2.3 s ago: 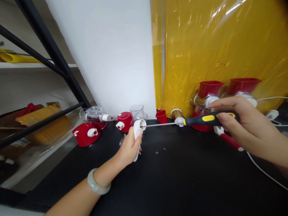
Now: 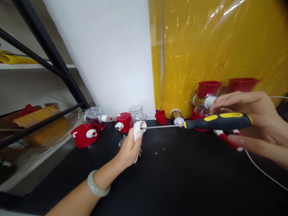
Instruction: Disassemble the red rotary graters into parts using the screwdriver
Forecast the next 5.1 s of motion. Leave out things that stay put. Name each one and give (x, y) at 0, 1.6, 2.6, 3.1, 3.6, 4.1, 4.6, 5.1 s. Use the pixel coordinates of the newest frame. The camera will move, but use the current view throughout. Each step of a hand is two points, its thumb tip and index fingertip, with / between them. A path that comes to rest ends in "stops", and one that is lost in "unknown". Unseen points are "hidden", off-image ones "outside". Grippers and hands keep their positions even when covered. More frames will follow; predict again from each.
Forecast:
right hand: (224, 133)/(220, 110) (221, 117)/(210, 106) (217, 125)/(212, 108) (209, 126)/(212, 108) (221, 118)/(216, 99) (222, 119)/(216, 110) (218, 122)/(216, 107) (211, 126)/(211, 114)

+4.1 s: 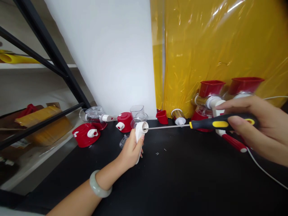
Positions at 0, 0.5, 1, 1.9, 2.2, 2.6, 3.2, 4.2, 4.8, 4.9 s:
black and yellow screwdriver: (198, 124) (199, 124) (197, 122) (203, 122) (208, 124) (201, 124) (198, 130) (200, 126) (196, 141) (197, 145)
white crank with red grip: (139, 137) (139, 137) (139, 137) (141, 137) (142, 137) (146, 142) (146, 141) (153, 147) (143, 136) (145, 139)
small red crank latch: hidden hidden hidden hidden hidden hidden hidden hidden (139, 132) (141, 139)
left hand: (144, 135)/(141, 137) (145, 135)/(142, 137) (145, 136)/(141, 138) (146, 137)/(144, 138) (146, 138)/(144, 136) (147, 143)/(150, 133) (147, 143)/(149, 133) (155, 152)/(157, 141) (141, 140)/(144, 132) (148, 144)/(144, 133)
right hand: (227, 119)/(220, 110) (223, 122)/(221, 107) (215, 126)/(215, 115) (220, 123)/(217, 116) (223, 121)/(222, 113) (210, 118)/(213, 118) (205, 125)/(207, 123) (206, 121)/(208, 119) (206, 149)/(199, 143) (209, 156)/(201, 149)

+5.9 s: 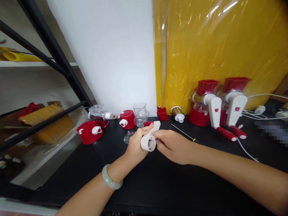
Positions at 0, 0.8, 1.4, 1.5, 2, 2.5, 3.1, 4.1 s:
white crank with red grip: (151, 135) (155, 137) (155, 139) (155, 139) (155, 139) (156, 140) (146, 130) (149, 131)
white crank cover plate: (155, 127) (158, 129) (160, 129) (160, 129) (160, 132) (161, 143) (172, 123) hidden
left hand: (155, 141)/(150, 134) (156, 142)/(158, 132) (156, 144)/(159, 132) (156, 145)/(159, 133) (155, 145)/(159, 131) (154, 145)/(159, 132) (151, 134)/(146, 127) (147, 130)/(145, 124)
right hand: (154, 143)/(155, 146) (158, 143)/(162, 147) (159, 145)/(159, 146) (159, 146)/(161, 146) (159, 145)/(160, 147) (163, 145)/(168, 150) (172, 122)/(178, 127) (165, 129)/(163, 129)

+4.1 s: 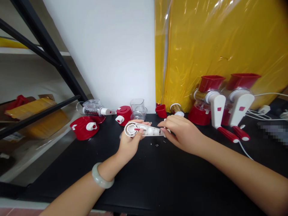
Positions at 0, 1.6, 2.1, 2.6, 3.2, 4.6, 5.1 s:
white crank with red grip: (145, 130) (145, 166) (144, 165) (143, 162) (143, 150) (149, 154) (153, 152)
small red crank latch: (137, 129) hidden hidden hidden (147, 138) hidden (150, 142)
left hand: (143, 129)/(141, 123) (156, 133)/(159, 152) unknown
right hand: (162, 129)/(160, 128) (153, 150)/(152, 153) (152, 154)/(156, 154) (153, 153)/(154, 154) (165, 143)/(165, 145) (157, 146)/(152, 140) (160, 141)/(156, 139)

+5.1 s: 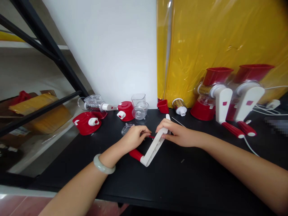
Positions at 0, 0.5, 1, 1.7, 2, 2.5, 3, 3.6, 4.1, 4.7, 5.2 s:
white crank with red grip: (154, 147) (155, 148) (113, 144) (94, 144) (98, 141) (106, 135) (96, 140) stops
white crank cover plate: (168, 118) (168, 118) (168, 118) (168, 125) (164, 126) (152, 133) (123, 144) (118, 135) (125, 131) (121, 131) (121, 133)
left hand: (150, 134)/(151, 136) (153, 132)/(156, 138) (123, 139)/(123, 143) (102, 145)/(99, 148) (105, 143)/(103, 145) (112, 138)/(109, 139) (115, 148)/(121, 144) (118, 141)/(117, 143) (126, 138)/(122, 137) (126, 137)/(124, 133) (125, 135)/(122, 127)
right hand: (162, 136)/(157, 134) (162, 132)/(159, 131) (188, 167)/(176, 148) (166, 134)/(164, 130) (171, 131)/(170, 133) (164, 138)/(164, 141) (135, 137)/(129, 137) (140, 138)/(134, 136) (142, 139)/(137, 136) (140, 141)/(136, 137) (195, 83)/(189, 79)

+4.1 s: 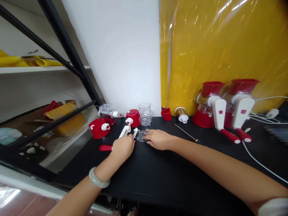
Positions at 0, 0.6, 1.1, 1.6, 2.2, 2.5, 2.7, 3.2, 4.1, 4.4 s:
red rotary grater: (208, 108) (208, 108) (208, 108) (208, 107) (212, 98) (200, 96) (184, 111) (190, 130) (182, 142) (178, 138)
red food pusher: (212, 89) (212, 89) (212, 89) (209, 87) (217, 74) (202, 66) (177, 80) (185, 99) (197, 95) (192, 69)
left hand: (134, 141)/(130, 140) (134, 141)/(132, 137) (134, 138)/(131, 131) (133, 138)/(131, 134) (135, 136)/(133, 135) (156, 124)/(146, 107) (193, 121)/(166, 96) (184, 136)/(172, 112) (171, 154)/(172, 124) (170, 155)/(170, 124)
right hand: (148, 143)/(143, 140) (146, 144)/(142, 140) (191, 96)/(187, 92) (203, 91)/(207, 82) (208, 78)/(213, 68) (185, 72)/(198, 60) (161, 83)/(177, 75) (170, 105)/(184, 95) (188, 100)/(190, 83) (187, 69)/(189, 64)

